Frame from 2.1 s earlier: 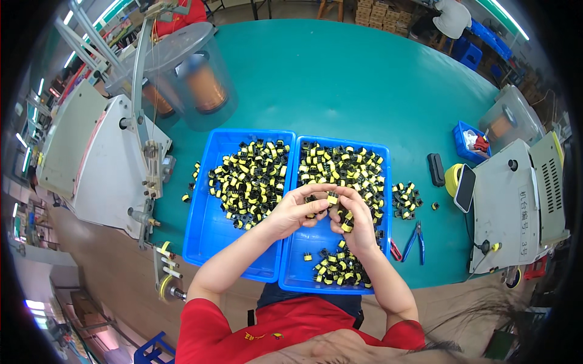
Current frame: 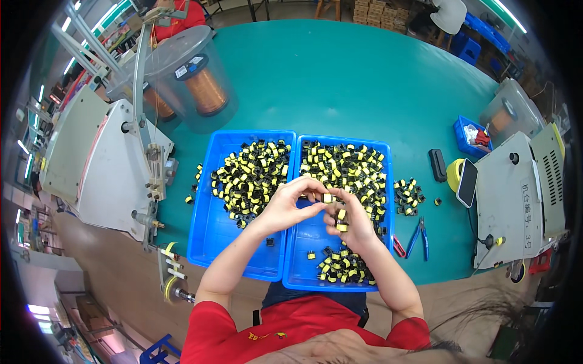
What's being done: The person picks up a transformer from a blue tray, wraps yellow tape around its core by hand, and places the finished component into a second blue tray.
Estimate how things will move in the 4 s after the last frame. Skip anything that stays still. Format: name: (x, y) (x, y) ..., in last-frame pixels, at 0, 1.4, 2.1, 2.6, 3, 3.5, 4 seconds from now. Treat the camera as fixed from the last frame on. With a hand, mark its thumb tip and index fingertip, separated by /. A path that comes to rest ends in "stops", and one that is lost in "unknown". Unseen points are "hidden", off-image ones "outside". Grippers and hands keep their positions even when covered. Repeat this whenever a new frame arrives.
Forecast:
handful of yellow-and-black transformers: (342, 219) (341, 215) (335, 203) (341, 208) (343, 207) (338, 201) hidden
few yellow-and-black transformers: hidden (322, 191) (311, 211) (316, 205) (320, 195) (312, 204) (318, 205)
left hand: (321, 207)/(324, 192) (313, 189)/(327, 182) (321, 191)/(327, 194) (317, 184)/(328, 197) (319, 189)/(327, 185) (315, 186)/(324, 189) (319, 190)/(326, 193)
right hand: (344, 189)/(330, 193) (341, 191)/(330, 192) (330, 202)/(336, 176) (323, 210)/(329, 192) (328, 206)/(337, 185) (337, 204)/(346, 177) (326, 208)/(336, 187)

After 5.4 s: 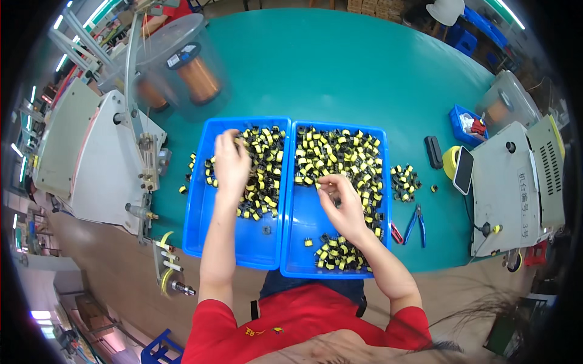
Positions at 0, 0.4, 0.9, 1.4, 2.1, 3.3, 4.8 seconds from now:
handful of yellow-and-black transformers: hidden hidden (320, 257) (312, 238) (310, 224) (338, 195) (337, 197)
left hand: (240, 138)/(235, 132) (252, 138)/(249, 133) (280, 149)/(278, 145) (282, 149)/(282, 145) (282, 150)/(282, 146) (311, 184)/(315, 169) (307, 169)/(320, 161)
right hand: (321, 192)/(322, 181) (315, 252)/(300, 235) (330, 266)/(315, 263) (316, 254)/(305, 243) (312, 234)/(302, 222) (351, 170)/(326, 179) (347, 172)/(324, 169)

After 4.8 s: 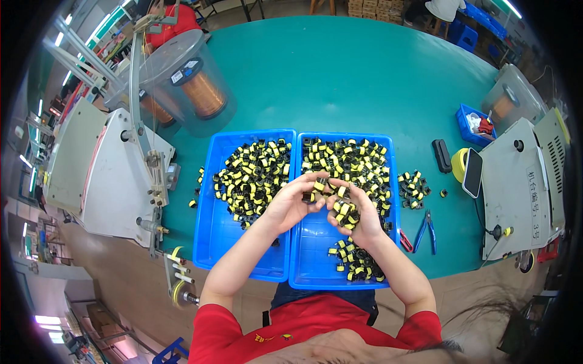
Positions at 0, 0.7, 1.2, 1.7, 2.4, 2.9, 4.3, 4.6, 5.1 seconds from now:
few yellow-and-black transformers: (316, 190) (312, 190) (308, 190) (314, 200) (317, 207) (316, 206) (236, 159) hidden hidden
left hand: (313, 183)/(327, 173) (308, 177)/(325, 175) (322, 194)/(320, 182) (318, 184)/(329, 180) (324, 190)/(325, 190) (319, 190)/(329, 193) (243, 152)/(237, 150) (321, 201)/(330, 181) (321, 194)/(319, 181)
right hand: (354, 183)/(332, 181) (344, 192)/(323, 192) (338, 193)/(331, 184) (345, 193)/(336, 183) (343, 187)/(337, 180) (340, 190)/(333, 184) (330, 199)/(324, 189) (334, 194)/(323, 197) (340, 193)/(327, 196)

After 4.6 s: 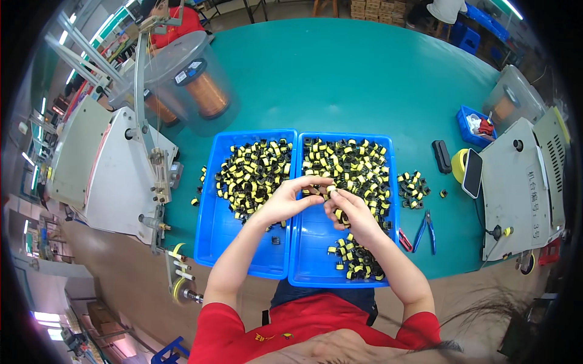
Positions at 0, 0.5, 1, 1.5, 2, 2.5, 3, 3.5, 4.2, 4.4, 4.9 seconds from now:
handful of yellow-and-black transformers: (342, 214) (345, 211) (344, 210) (341, 201) (342, 196) (344, 202) (346, 199) (341, 202) hidden hidden hidden
few yellow-and-black transformers: hidden (322, 186) (321, 181) (319, 203) (318, 187) (317, 197) (308, 199) (312, 205) (308, 207) (313, 201) (293, 176)
left hand: (321, 199)/(330, 180) (321, 193)/(319, 180) (313, 178)/(327, 173) (322, 189)/(332, 185) (316, 183)/(325, 172) (332, 197)/(332, 190) (317, 180)/(330, 182) (331, 195)/(336, 192) (323, 198)/(336, 190) (329, 199)/(339, 190) (305, 176)/(298, 163)
right hand: (333, 193)/(323, 195) (340, 192)/(328, 195) (342, 189)/(325, 190) (328, 197)/(330, 177) (332, 196)/(339, 182) (332, 203)/(339, 192) (346, 203)/(349, 179) (333, 206)/(339, 184) (334, 205)/(334, 193) (333, 204)/(339, 189) (333, 200)/(341, 182)

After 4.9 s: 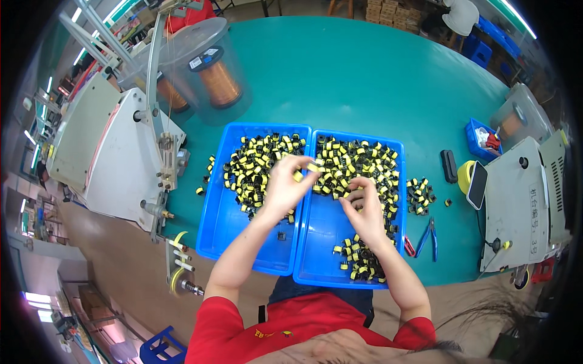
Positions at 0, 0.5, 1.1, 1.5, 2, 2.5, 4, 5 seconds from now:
handful of yellow-and-black transformers: hidden hidden hidden hidden hidden hidden (320, 237) (325, 219)
yellow-taped transformer: hidden hidden (337, 225) (335, 184) (337, 188) (336, 188) (306, 166) hidden
left hand: (316, 173)/(310, 159) (293, 163)/(280, 155) (335, 232)/(336, 219) (338, 194)/(338, 177) (342, 195)/(337, 179) (340, 194)/(334, 178) (310, 171)/(308, 160) (310, 169)/(311, 166)
right hand: (343, 200)/(352, 182) (337, 262)/(344, 233) (341, 266)/(349, 233) (335, 258)/(344, 226) (349, 258)/(357, 233) (335, 245)/(334, 221) (316, 251)/(317, 234) (325, 230)/(322, 217)

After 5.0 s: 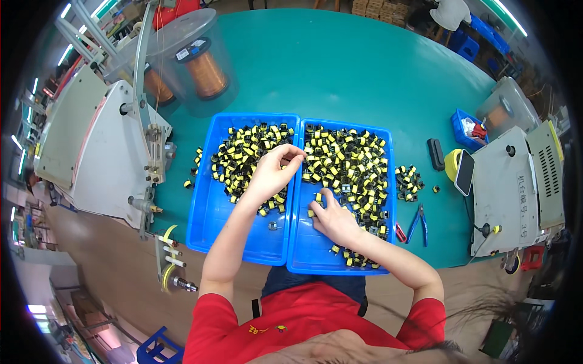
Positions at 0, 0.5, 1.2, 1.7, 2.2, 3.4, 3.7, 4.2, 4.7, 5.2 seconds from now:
handful of yellow-and-black transformers: (316, 207) (337, 205) (355, 192) (355, 194) (355, 195) (351, 197) (350, 198) stops
few yellow-and-black transformers: hidden hidden (323, 168) (321, 169) (315, 178) (314, 179) (315, 184) (316, 192) (314, 188) (314, 193)
left hand: (301, 157)/(301, 154) (319, 192)/(329, 178) (315, 162)/(327, 158) (312, 162)/(327, 164) (323, 172)/(328, 170) (329, 179)/(332, 172) (322, 170)/(333, 168) (332, 184)/(336, 187) (323, 169)/(330, 166) (329, 177)/(328, 181)
right hand: (316, 219)/(313, 206) (330, 184)/(322, 187) (360, 177)/(348, 170) (359, 180)/(346, 172) (358, 182)/(345, 172) (353, 179)/(339, 178) (353, 179)/(337, 179) (350, 183)/(334, 176) (354, 177)/(337, 179) (355, 175)/(336, 177)

